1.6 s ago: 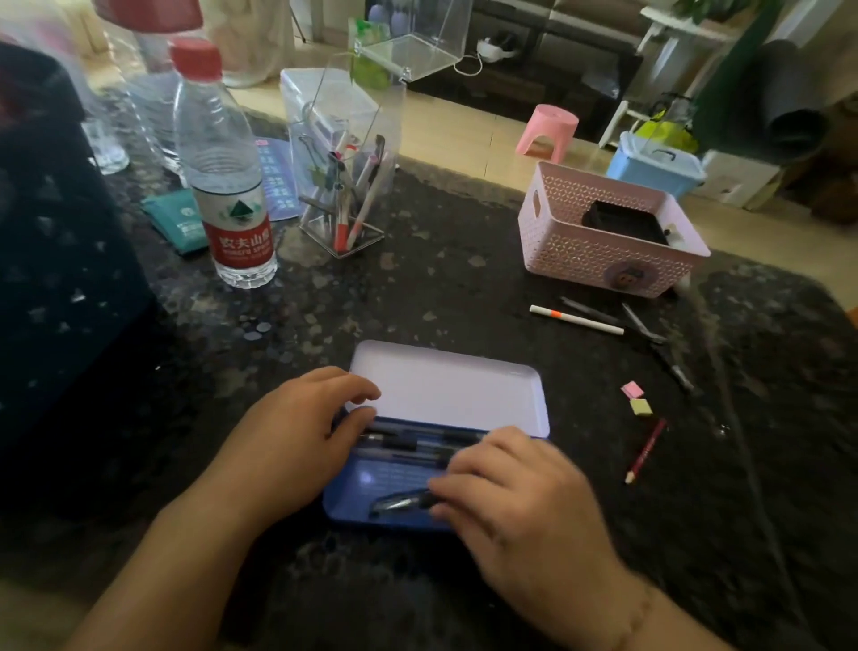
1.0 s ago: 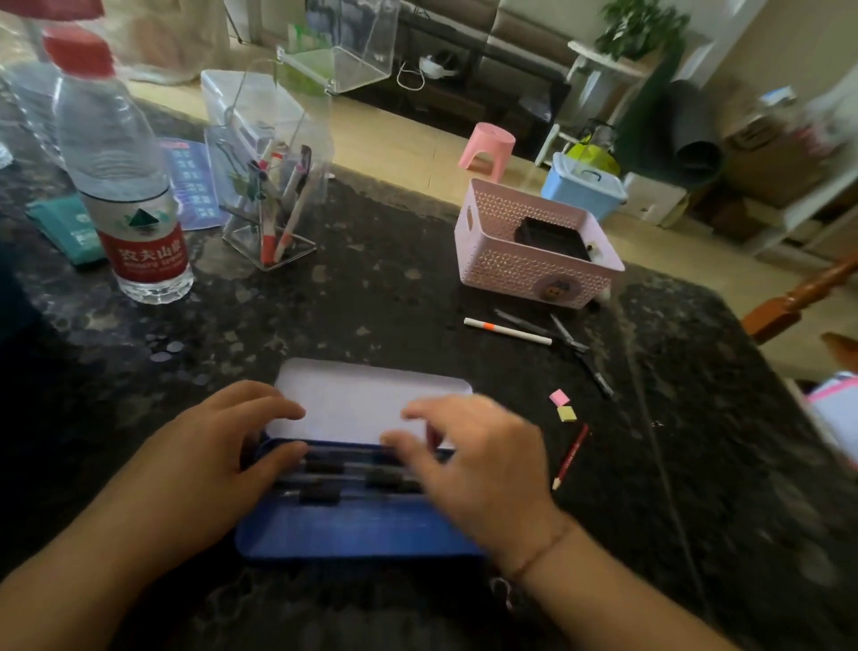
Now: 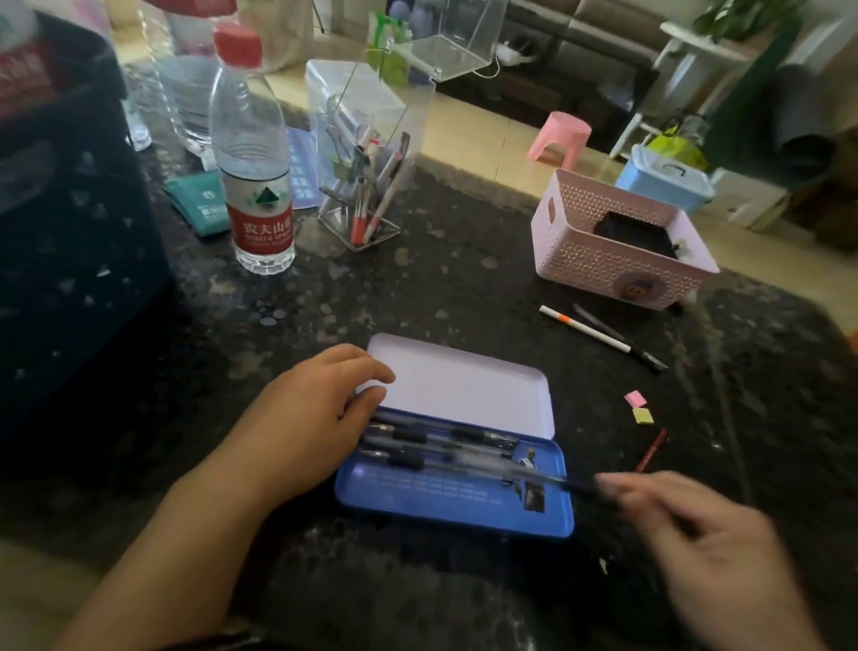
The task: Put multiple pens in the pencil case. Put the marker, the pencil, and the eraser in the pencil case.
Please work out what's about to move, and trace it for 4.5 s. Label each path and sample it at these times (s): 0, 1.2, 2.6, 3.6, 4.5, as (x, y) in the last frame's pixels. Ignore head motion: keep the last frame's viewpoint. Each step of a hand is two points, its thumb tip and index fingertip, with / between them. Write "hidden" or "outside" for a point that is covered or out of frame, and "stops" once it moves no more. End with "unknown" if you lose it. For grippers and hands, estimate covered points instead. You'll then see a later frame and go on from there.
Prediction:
black gel pen: (536, 477) (437, 474) stops
black gel pen: (619, 337) (634, 340) (392, 485) (433, 494) (433, 494)
white marker with orange band: (585, 329) (585, 329) (585, 329) (543, 346) (402, 538)
left hand: (385, 388)/(399, 375) (423, 486)/(432, 397) (394, 407)/(402, 376) (415, 457)/(421, 392) (394, 421)/(408, 388)
right hand: (607, 516)/(584, 506) (659, 371)/(664, 371) (380, 459)/(396, 460) (571, 374)/(569, 362) (441, 559)/(460, 544)

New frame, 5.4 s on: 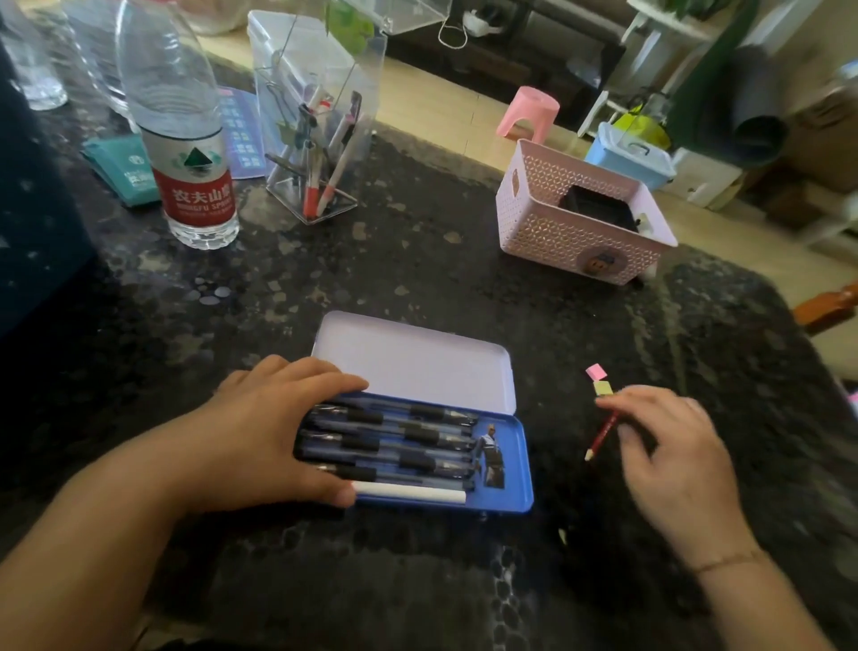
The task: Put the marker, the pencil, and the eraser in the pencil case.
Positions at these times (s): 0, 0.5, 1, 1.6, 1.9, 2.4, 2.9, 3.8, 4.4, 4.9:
short red pencil: (603, 434) (454, 442) (402, 468) stops
yellow eraser: (603, 388) (603, 388) (589, 405) (575, 422) (579, 423) (582, 449) (558, 440) (491, 439) stops
pink eraser: (597, 372) (597, 372) (597, 372) (597, 372) (597, 372) (597, 372) (597, 372) (563, 441) (570, 431) (603, 442)
left hand: (363, 498)/(379, 372) (363, 419)/(375, 364) (360, 412)/(375, 365) (365, 425)/(373, 347) (363, 432)/(374, 357) (363, 443)/(375, 361) (368, 439)/(376, 363) (367, 435)/(373, 362) (361, 437)/(374, 367) (367, 464)/(379, 373)
right hand: (624, 423)/(600, 396) (479, 450)/(472, 441) (533, 379)/(538, 369) (583, 412)/(576, 406) (583, 433)/(581, 397) (567, 453)/(576, 439) (550, 458)/(547, 432) (574, 435)/(562, 420) (556, 460)/(557, 431) (620, 449)/(610, 418)

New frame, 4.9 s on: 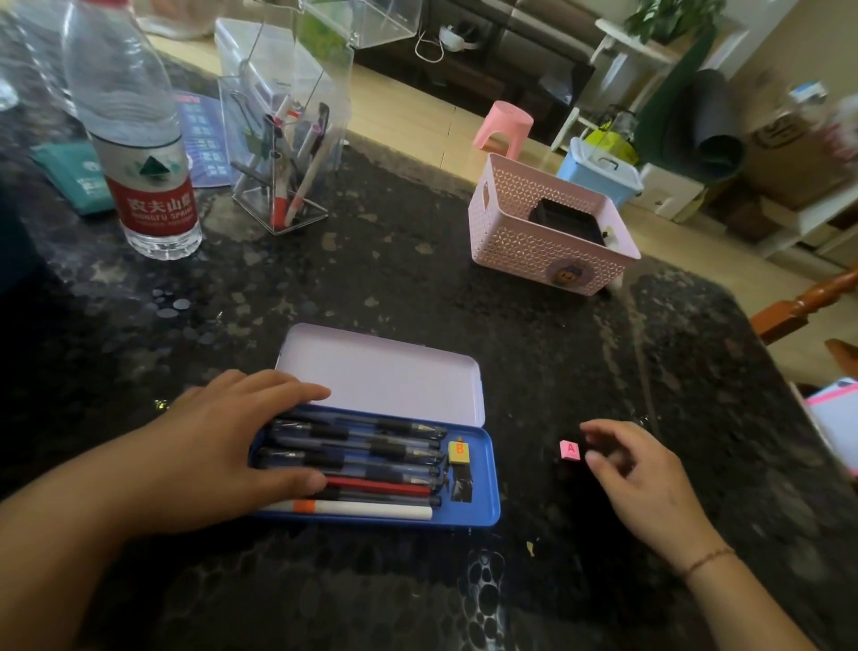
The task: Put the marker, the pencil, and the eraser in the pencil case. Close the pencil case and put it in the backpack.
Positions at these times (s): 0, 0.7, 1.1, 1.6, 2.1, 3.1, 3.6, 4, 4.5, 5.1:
blue tin pencil case: (378, 427) (378, 427) (378, 427) (379, 466) (375, 464) (772, 175) hidden hidden hidden hidden
pink eraser: (570, 451) (454, 481) (456, 483) hidden hidden hidden hidden hidden hidden hidden
left hand: (325, 483)/(343, 386) (320, 540)/(354, 395) (314, 362)/(297, 312) (325, 433)/(260, 435) (304, 478)/(235, 489) (712, 122)/(631, 54) unknown
right hand: (586, 458)/(576, 427) (458, 504)/(452, 492) (478, 409)/(485, 380) (482, 485)/(487, 467) (465, 470)/(475, 466) outside unknown

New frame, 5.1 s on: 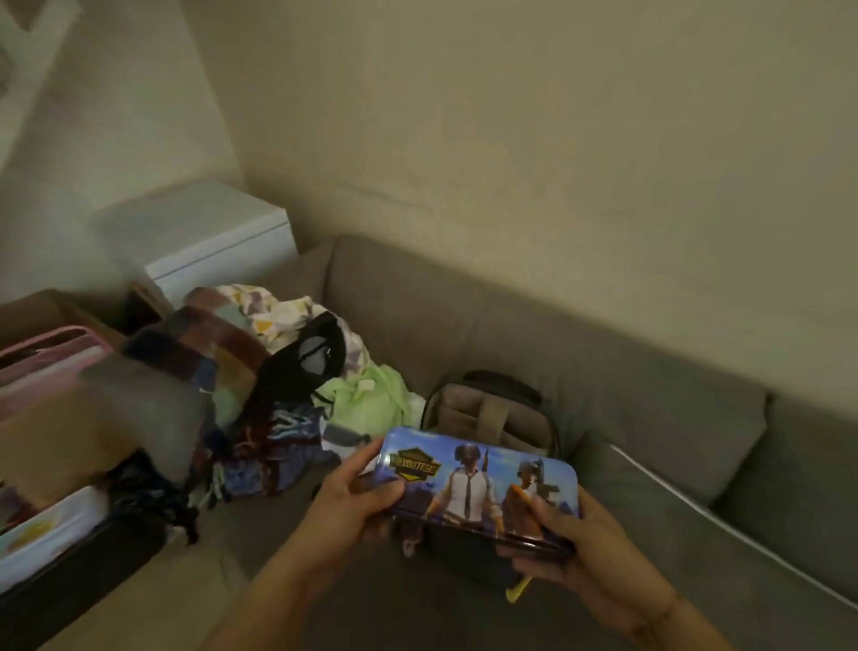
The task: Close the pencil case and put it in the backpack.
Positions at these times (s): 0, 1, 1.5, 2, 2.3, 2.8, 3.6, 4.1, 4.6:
blue tin pencil case: (476, 489) (561, 420) (568, 426) (572, 428) (575, 429) (571, 437) (573, 410) (519, 405) (504, 437)
dark backpack with tan lining: (485, 450) (471, 441) (494, 445) (495, 443) (490, 420) stops
left hand: (407, 488)/(398, 441) (443, 479)/(426, 480) (501, 432)/(487, 406) (493, 425)/(491, 420) (485, 393)/(486, 386) (511, 370)/(514, 363) (478, 414)/(509, 362) stops
right hand: (524, 494)/(520, 471) (564, 423)/(585, 434) (576, 428)/(595, 434) (584, 433)/(601, 435) (590, 434)/(607, 435) (586, 443)/(604, 438) (581, 403)/(606, 405) (532, 416)/(532, 380) (514, 434)/(514, 437)

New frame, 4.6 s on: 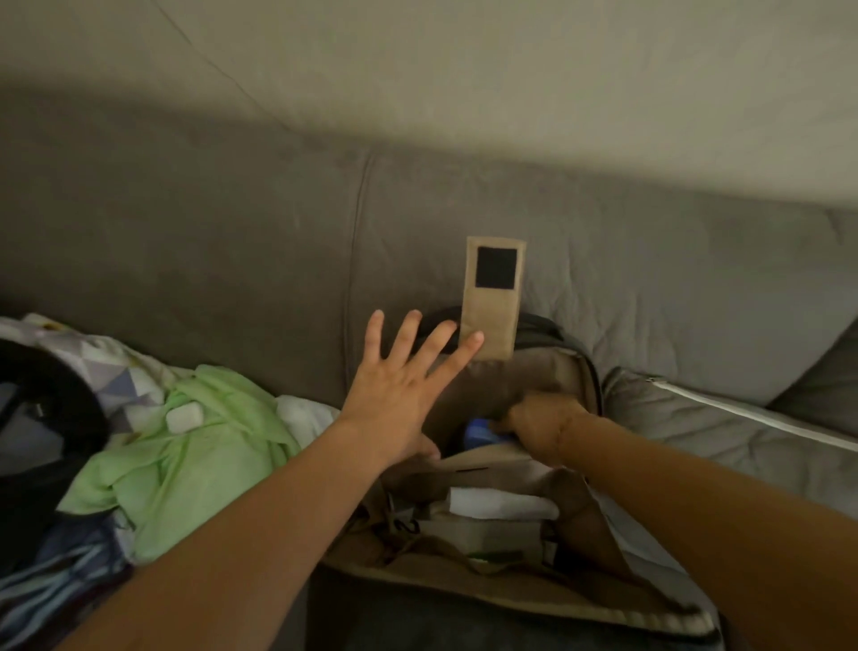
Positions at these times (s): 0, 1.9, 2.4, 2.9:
dark backpack with tan lining: (496, 497) (481, 502) (494, 504) (473, 471)
left hand: (450, 445)/(477, 323) (469, 447)/(455, 448) (296, 525)/(307, 490) (387, 508)/(312, 461)
right hand: (506, 431)/(499, 425) (480, 446)/(500, 433) (677, 516)/(672, 466) (570, 501)/(633, 475)

